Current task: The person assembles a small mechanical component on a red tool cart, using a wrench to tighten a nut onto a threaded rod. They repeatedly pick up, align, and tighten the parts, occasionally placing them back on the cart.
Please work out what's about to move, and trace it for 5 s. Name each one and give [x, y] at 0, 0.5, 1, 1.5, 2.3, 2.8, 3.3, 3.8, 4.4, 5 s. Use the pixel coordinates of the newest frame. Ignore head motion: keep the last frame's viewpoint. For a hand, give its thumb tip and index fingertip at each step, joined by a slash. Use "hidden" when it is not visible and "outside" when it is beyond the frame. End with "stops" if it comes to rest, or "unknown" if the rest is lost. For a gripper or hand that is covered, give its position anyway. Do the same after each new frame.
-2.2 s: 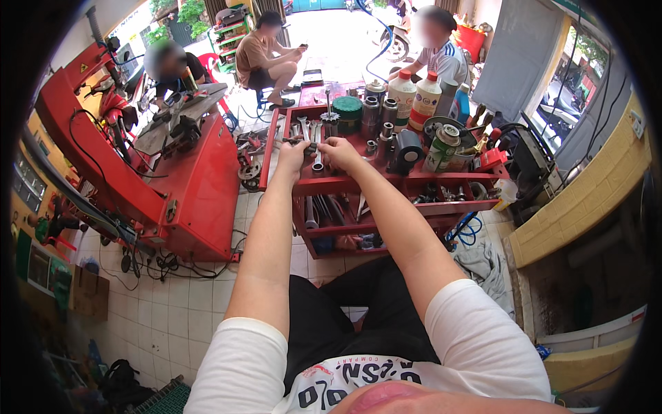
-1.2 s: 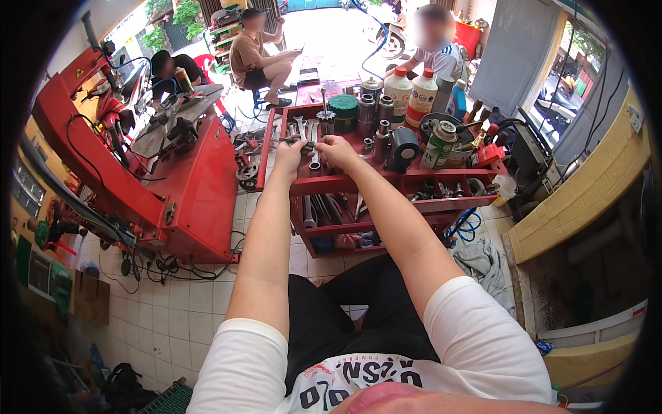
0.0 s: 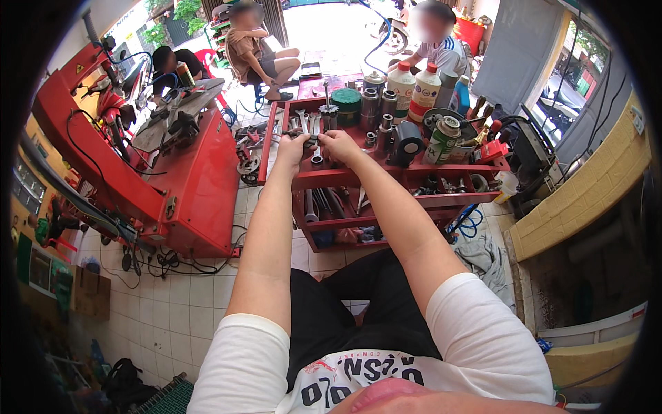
left hand: [308, 134]/[304, 130] [306, 133]/[303, 130] [304, 131]/[303, 131] [305, 127]/[307, 127] [310, 130]/[310, 125] [308, 127]/[309, 124] [305, 132]/[303, 127] [313, 137]/[308, 127] [313, 140]/[291, 120] [311, 137]/[288, 120]
right hand: [319, 136]/[319, 145] [318, 137]/[319, 142] [318, 138]/[319, 141] [320, 136]/[320, 140] [321, 138]/[320, 139] [322, 132]/[324, 131] [314, 135]/[321, 126] [315, 137]/[318, 128] [317, 133]/[325, 133] [317, 137]/[323, 136]

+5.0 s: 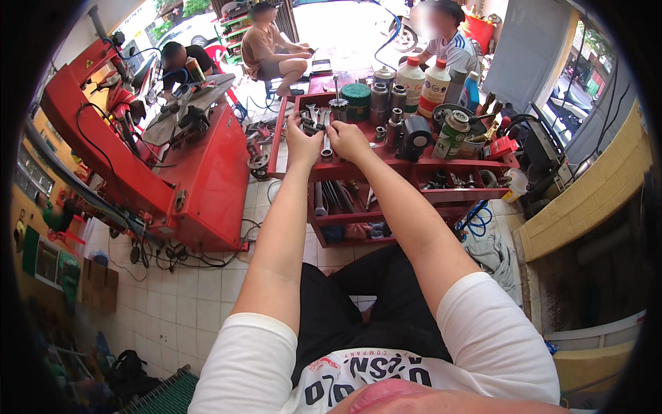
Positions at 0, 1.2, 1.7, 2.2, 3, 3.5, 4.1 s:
left hand: [321, 131]/[298, 114] [319, 127]/[299, 114] [301, 119]/[301, 116] [302, 119]/[300, 116] stops
right hand: [326, 130]/[333, 129] [331, 125]/[334, 128] [333, 121]/[336, 124] stops

